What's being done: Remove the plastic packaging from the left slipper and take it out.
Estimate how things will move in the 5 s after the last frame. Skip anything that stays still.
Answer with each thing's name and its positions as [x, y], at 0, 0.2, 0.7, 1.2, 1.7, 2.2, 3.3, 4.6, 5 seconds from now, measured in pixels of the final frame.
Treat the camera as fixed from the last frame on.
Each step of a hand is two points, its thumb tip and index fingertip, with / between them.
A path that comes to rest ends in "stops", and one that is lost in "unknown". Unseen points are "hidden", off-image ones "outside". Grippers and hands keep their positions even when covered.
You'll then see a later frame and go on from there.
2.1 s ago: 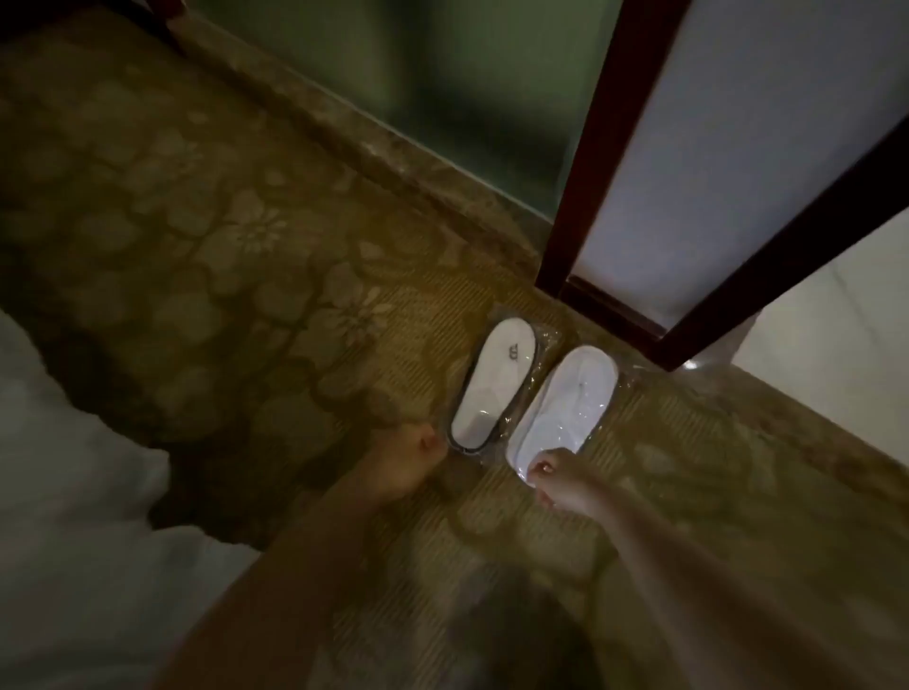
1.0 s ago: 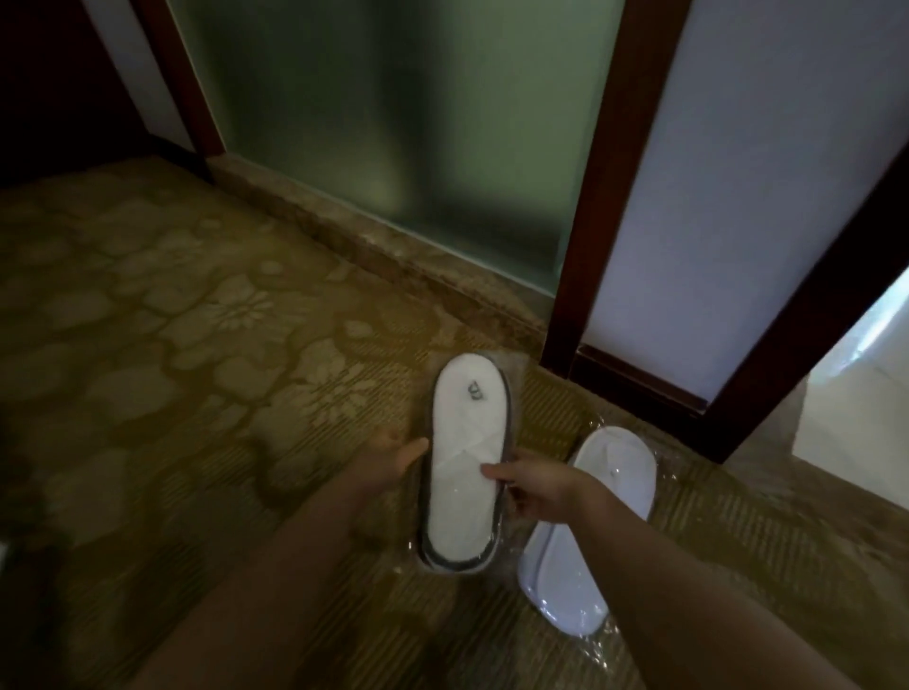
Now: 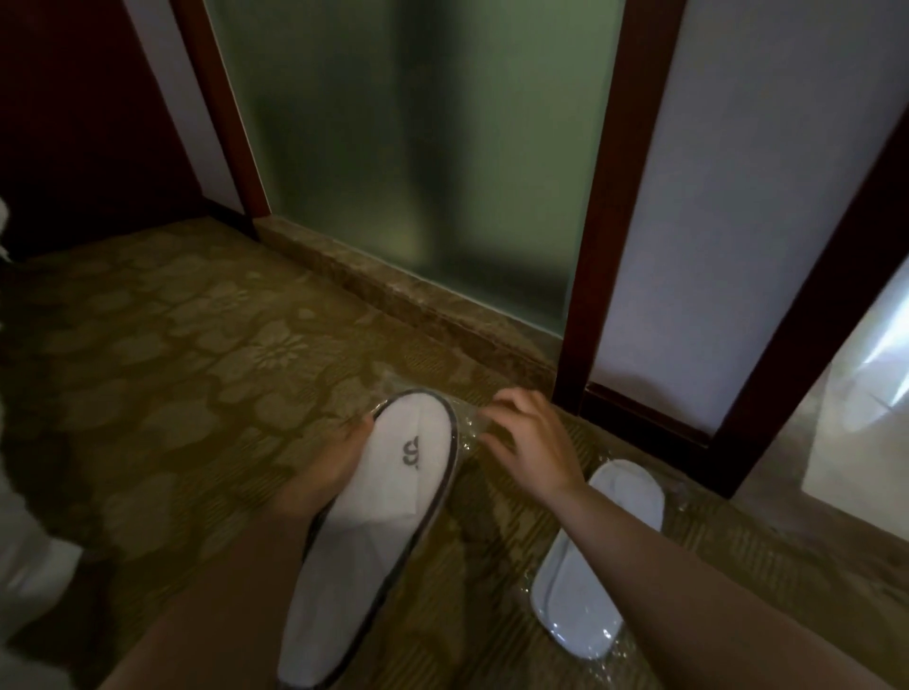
white slipper with dark trim: [376, 526] [378, 530] [386, 536] [388, 524] [385, 534] [382, 531] [405, 396] [515, 432] [574, 427]
clear plastic slipper bag: [379, 519] [381, 523] [389, 531] [394, 516] [389, 529] [388, 529] [408, 401] [367, 434] [367, 422]
left hand: [369, 409]/[371, 420] [373, 414]/[372, 423] [397, 415]/[412, 440] [394, 414]/[396, 451] [399, 440]/[395, 470] [402, 440]/[390, 473] [381, 403]/[369, 434] [322, 421]/[337, 430] [356, 430]/[364, 436]
right hand: [479, 431]/[474, 402] [472, 422]/[466, 414] [526, 404]/[515, 419] [537, 437]/[537, 448] [492, 411]/[481, 422] [479, 449]/[470, 454] [504, 415]/[503, 429] [598, 416]/[608, 434] [656, 437]/[671, 461]

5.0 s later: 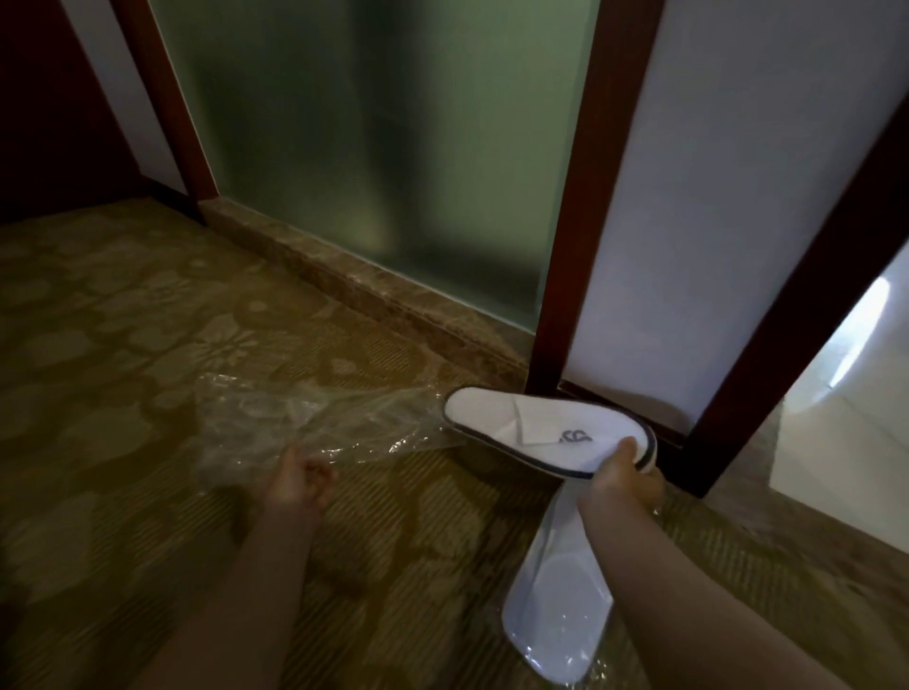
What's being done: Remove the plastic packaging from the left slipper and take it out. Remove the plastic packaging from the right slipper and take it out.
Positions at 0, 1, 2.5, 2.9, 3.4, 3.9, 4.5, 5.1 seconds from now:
white slipper with dark trim: [547, 431] [571, 433] [292, 595] [225, 613] outside outside outside outside
white slipper with dark trim: hidden hidden [271, 548] [254, 542] [205, 611] [216, 619] [144, 622] [144, 622]
clear plastic slipper bag: [324, 427] [435, 496] [447, 475] stops
left hand: [306, 443]/[315, 451] [468, 485]/[481, 497] [305, 475]/[311, 489] [237, 508]/[238, 532] [149, 558]/[163, 561] [153, 576]/[156, 578] [251, 556]/[248, 549] [497, 553]/[482, 561]
right hand: [634, 443]/[649, 467] [648, 461]/[644, 474] [370, 468]/[402, 446] [318, 516]/[342, 516] [308, 614]/[311, 611] [294, 639]/[306, 629] [362, 568]/[376, 569] [557, 534]/[557, 534]

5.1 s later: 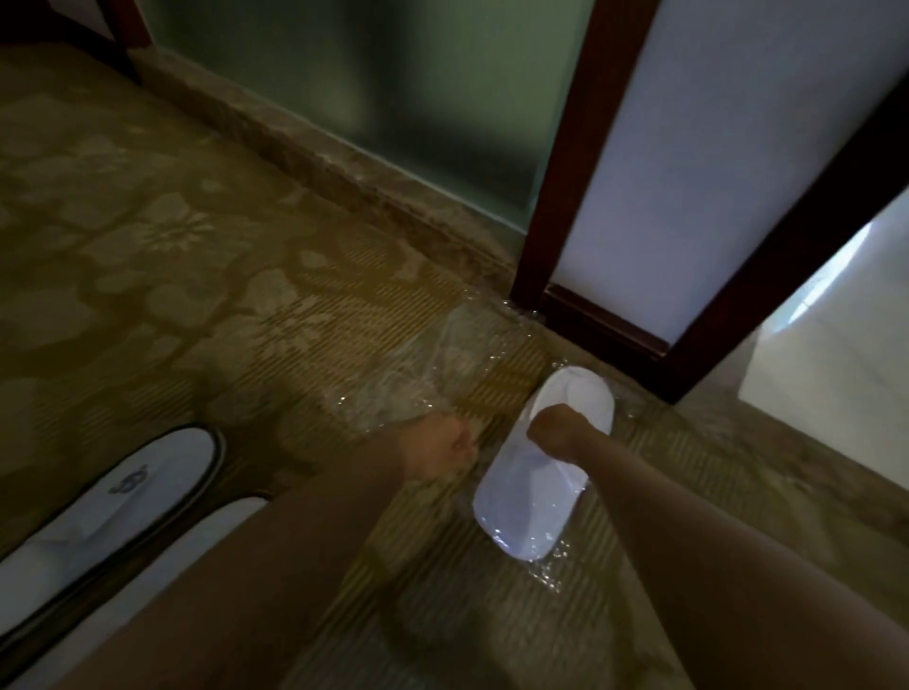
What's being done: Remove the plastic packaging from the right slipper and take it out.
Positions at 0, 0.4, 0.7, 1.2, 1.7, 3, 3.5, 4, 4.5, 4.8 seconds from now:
white slipper with folded upper: [544, 464] [549, 463] [563, 460] [529, 406] [392, 424] [269, 494] [281, 496] stops
white slipper with flower logo: hidden hidden hidden [484, 419] [344, 462] hidden hidden hidden hidden hidden
clear plastic slipper bag: [544, 468] [550, 466] [564, 462] [526, 406] [391, 425] [268, 493] [295, 479] [286, 490] stops
left hand: [472, 446]/[456, 454] [534, 468]/[518, 429] [542, 437]/[540, 446] [492, 371]/[484, 385] [336, 312]/[329, 332] [290, 347]/[289, 385] [321, 353]/[320, 388] [324, 362]/[325, 367] [339, 372]/[337, 373] [339, 377]/[340, 374]
right hand: [533, 431]/[531, 432] [560, 446]/[584, 443] [578, 433]/[592, 447] [542, 373]/[548, 366] [404, 390]/[410, 371] [388, 339]/[386, 337] [475, 342]/[468, 362] [474, 324]/[465, 327] [408, 361]/[408, 371] [392, 392]/[399, 393]

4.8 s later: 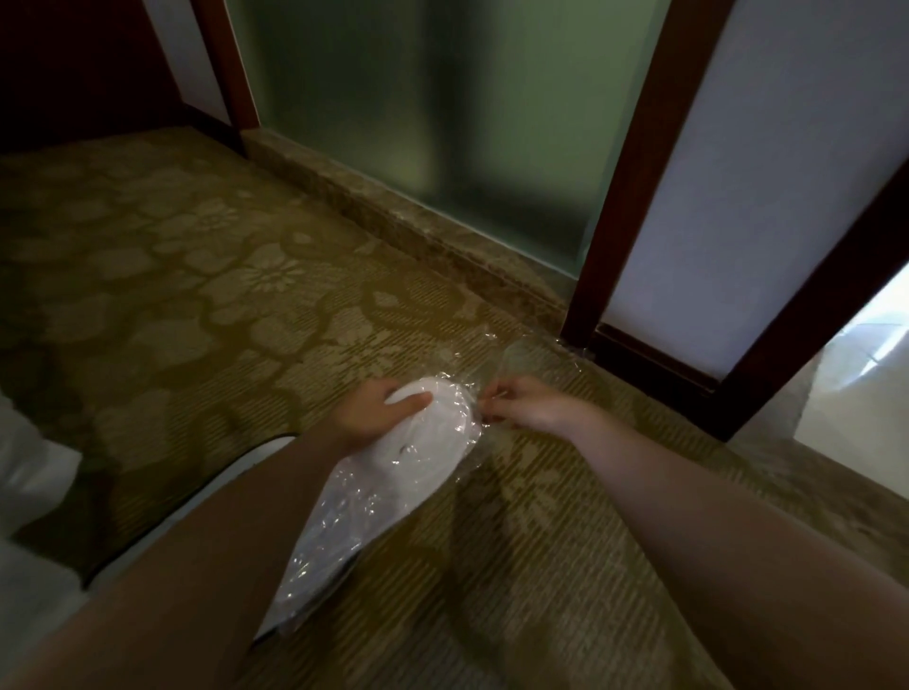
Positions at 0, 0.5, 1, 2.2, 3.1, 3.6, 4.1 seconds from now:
white slipper with folded upper: [376, 491] [375, 493] [386, 492] [464, 377] [530, 375] [563, 387] [621, 372]
clear plastic slipper bag: [384, 484] [379, 490] [386, 491] [471, 379] [514, 379] [511, 388] [467, 379]
left hand: [428, 393]/[424, 392] [427, 390]/[420, 400] [439, 402]/[434, 413] [369, 368]/[362, 391] [397, 378]/[403, 384] [398, 373]/[401, 382] [351, 364]/[348, 375]
right hand: [470, 407]/[476, 409] [500, 385]/[486, 388] [467, 415]/[473, 414] [575, 369]/[567, 380] [640, 358]/[636, 358] [682, 370]/[670, 372] [759, 375]/[747, 378]

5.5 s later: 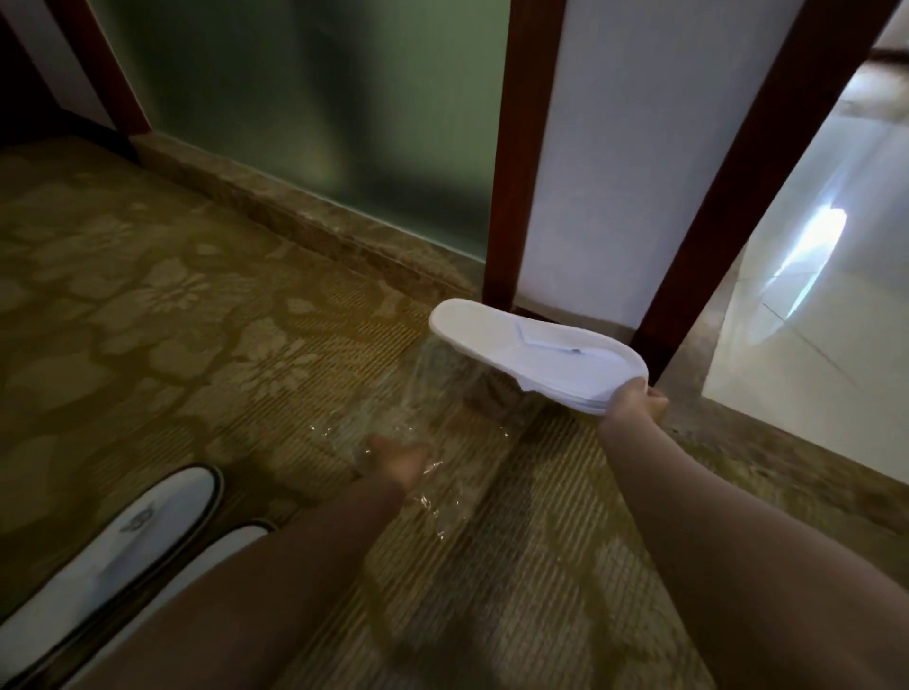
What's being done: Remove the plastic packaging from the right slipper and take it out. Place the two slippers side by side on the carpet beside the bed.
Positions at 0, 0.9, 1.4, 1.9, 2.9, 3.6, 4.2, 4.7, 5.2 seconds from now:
white slipper with folded upper: [540, 356] [363, 446] [340, 456] [347, 515] outside hidden hidden hidden hidden
white slipper with flower logo: hidden [304, 474] [289, 487] [288, 558] hidden hidden hidden hidden hidden
clear plastic slipper bag: [454, 441] [468, 424] [468, 424] [468, 424] [468, 424] [468, 424] hidden hidden hidden
left hand: [427, 449]/[384, 440] [339, 393]/[334, 402] [315, 403]/[298, 405] [244, 514]/[248, 525] unknown
right hand: [639, 383]/[636, 391] [399, 353]/[422, 356] [349, 416]/[363, 414] [358, 468]/[367, 467] outside unknown

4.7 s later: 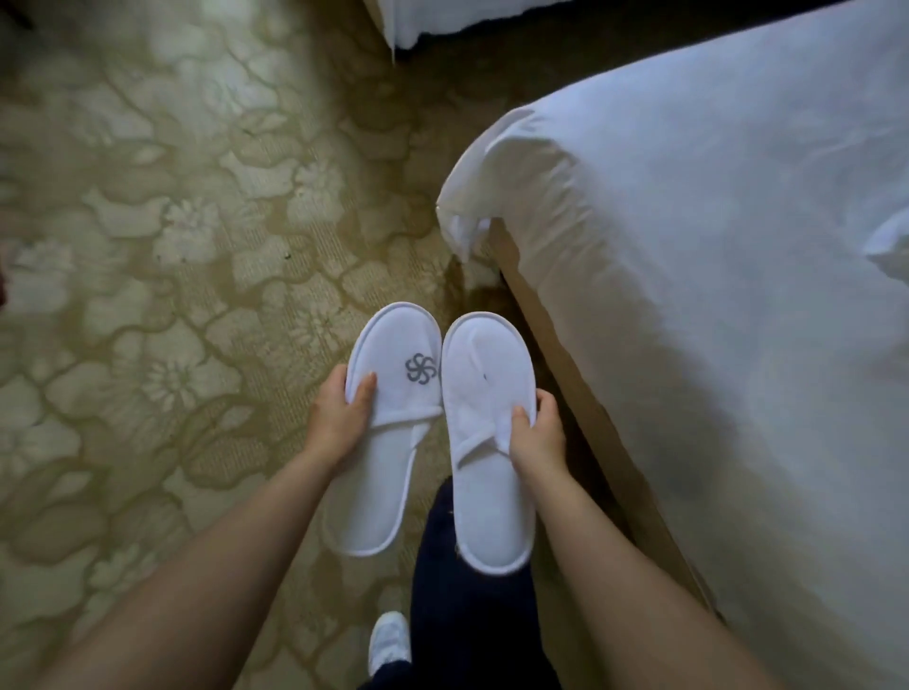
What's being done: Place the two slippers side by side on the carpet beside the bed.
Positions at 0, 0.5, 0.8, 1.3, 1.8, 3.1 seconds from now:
white slipper with folded upper: [490, 441] [514, 233] [501, 153] [471, 49] [487, 69] [483, 172]
white slipper with flower logo: [385, 427] [425, 233] [417, 156] [403, 76] [426, 99] [451, 185]
left hand: [370, 374]/[368, 381] [401, 192]/[398, 202] [395, 112]/[385, 124] [386, 44]/[368, 50] [409, 82]/[397, 88] [443, 175]/[431, 183]
right hand: [516, 398]/[526, 386] [528, 199]/[528, 197] [518, 122]/[522, 118] [489, 31]/[490, 30] [498, 62]/[502, 58] [506, 159]/[508, 158]

